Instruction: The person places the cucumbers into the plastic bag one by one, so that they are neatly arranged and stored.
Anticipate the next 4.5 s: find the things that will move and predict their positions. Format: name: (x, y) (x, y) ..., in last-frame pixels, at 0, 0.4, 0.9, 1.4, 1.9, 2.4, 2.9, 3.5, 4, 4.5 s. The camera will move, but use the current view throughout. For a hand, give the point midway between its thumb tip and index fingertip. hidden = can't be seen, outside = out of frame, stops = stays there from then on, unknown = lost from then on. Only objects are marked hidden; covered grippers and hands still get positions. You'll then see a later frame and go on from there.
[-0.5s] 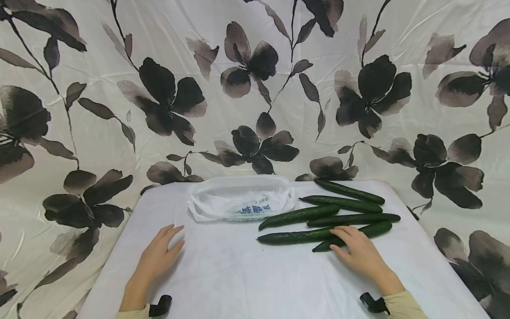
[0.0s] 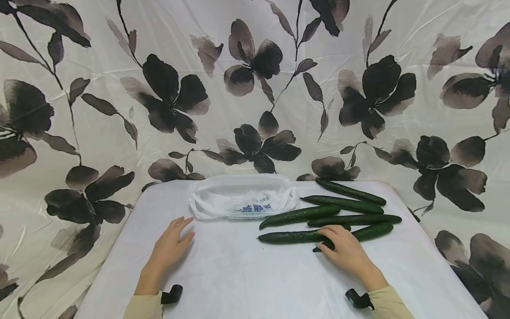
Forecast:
long green cucumber: (304, 237) (304, 237) (304, 237) (304, 237) (304, 237) (305, 236) (305, 236) (304, 237) (299, 235) (293, 235)
left hand: (187, 224) (194, 215) (199, 200) (199, 193) (200, 194) stops
right hand: (309, 237) (303, 238) (297, 238) (293, 238) (291, 237) (290, 237) (288, 235) (287, 235) (283, 235) (278, 235)

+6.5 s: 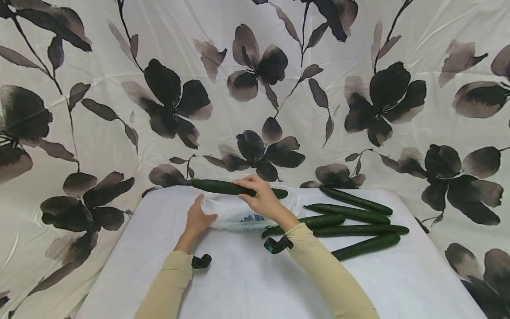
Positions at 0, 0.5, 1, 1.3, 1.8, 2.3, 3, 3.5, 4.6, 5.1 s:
long green cucumber: (237, 189) (235, 192) (241, 194) (244, 194) (248, 196) stops
right hand: (229, 189) (225, 191) (229, 193) (231, 193) (234, 195) (233, 197) (232, 199) (242, 200) (254, 195) (255, 196)

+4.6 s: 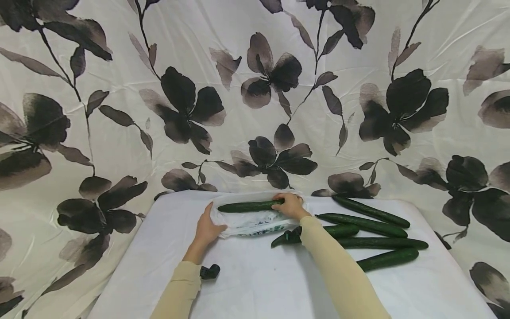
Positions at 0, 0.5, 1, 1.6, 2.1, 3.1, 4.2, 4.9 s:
right hand: (265, 202) (265, 203) (268, 202) (290, 200) (322, 207) (375, 228) (394, 251) (377, 254)

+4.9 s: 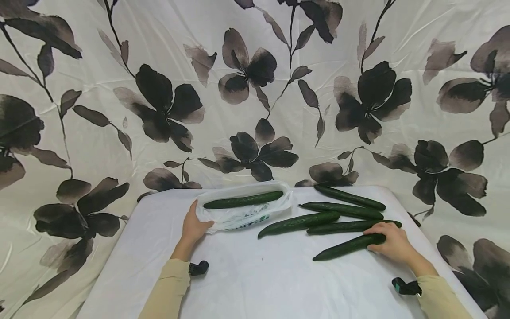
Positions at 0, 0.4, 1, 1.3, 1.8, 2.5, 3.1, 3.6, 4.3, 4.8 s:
green cucumber: (352, 245) (351, 245) (338, 247) (327, 249) (312, 249) (286, 231) (262, 219) (243, 213) (232, 204) (232, 203)
right hand: (356, 238) (355, 239) (344, 244) (334, 245) (320, 246) (296, 231) (273, 220) (256, 211) (241, 200) (238, 198)

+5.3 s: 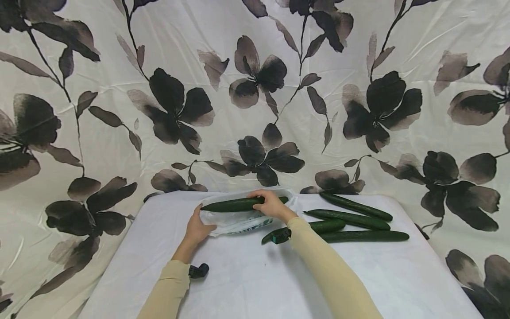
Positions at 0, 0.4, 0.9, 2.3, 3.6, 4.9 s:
green cucumber: (239, 206) (244, 206) (246, 208) (248, 211) stops
right hand: (243, 201) (246, 202) (248, 204) (248, 209) stops

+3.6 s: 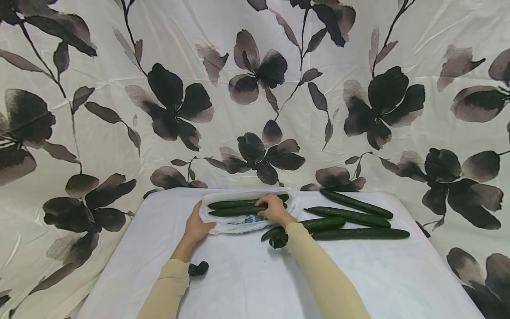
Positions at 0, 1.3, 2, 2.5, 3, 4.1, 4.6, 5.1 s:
right hand: (249, 209) (249, 209) (253, 205) (259, 205) (269, 206) (297, 219) (301, 223) (298, 225)

